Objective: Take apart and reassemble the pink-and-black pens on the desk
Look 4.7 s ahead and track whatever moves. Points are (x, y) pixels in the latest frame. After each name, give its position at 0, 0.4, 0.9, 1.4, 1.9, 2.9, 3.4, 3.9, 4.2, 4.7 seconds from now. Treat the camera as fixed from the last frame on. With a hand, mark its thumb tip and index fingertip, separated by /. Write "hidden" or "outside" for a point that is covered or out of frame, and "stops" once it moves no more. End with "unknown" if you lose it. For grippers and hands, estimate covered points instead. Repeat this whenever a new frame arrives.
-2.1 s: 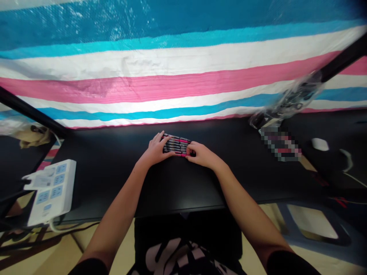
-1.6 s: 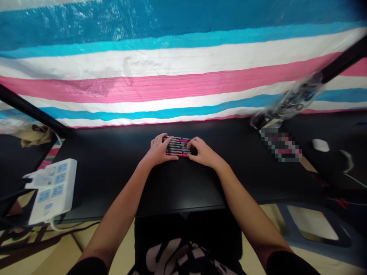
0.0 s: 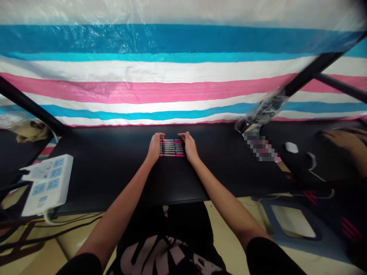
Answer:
bunch of pink-and-black pens: (171, 148) (173, 149) (172, 150) (174, 163) (175, 169) (172, 170) stops
black pen with grey grip: hidden hidden hidden hidden hidden (172, 155) (174, 142) (174, 141) stops
left hand: (155, 133)/(164, 136) (157, 135)/(164, 138) (154, 134)/(164, 137) (157, 149)/(166, 150) (163, 160)/(167, 157) (173, 145)/(173, 147) (173, 143)/(174, 145) (171, 143)/(172, 143) stops
right hand: (187, 132)/(177, 135) (186, 133)/(178, 138) (191, 133)/(181, 139) (193, 145)/(183, 150) (190, 153)/(181, 155) (176, 154)/(176, 155) (174, 141)/(175, 142) (175, 141)/(177, 140) (176, 141)/(177, 141) (177, 138)/(177, 138)

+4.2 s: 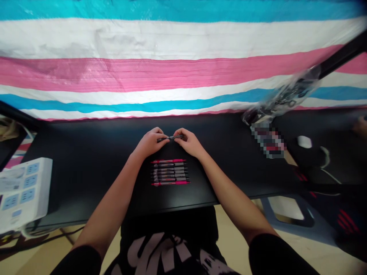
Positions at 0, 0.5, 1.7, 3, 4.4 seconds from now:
right hand: (174, 139)/(175, 139) (175, 136)/(175, 135) (184, 126)/(186, 126) stops

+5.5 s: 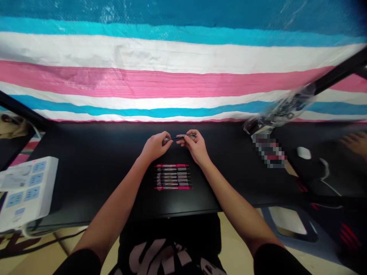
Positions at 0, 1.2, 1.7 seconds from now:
right hand: (185, 135)/(189, 134) (178, 141)/(180, 138) (180, 140)/(181, 138)

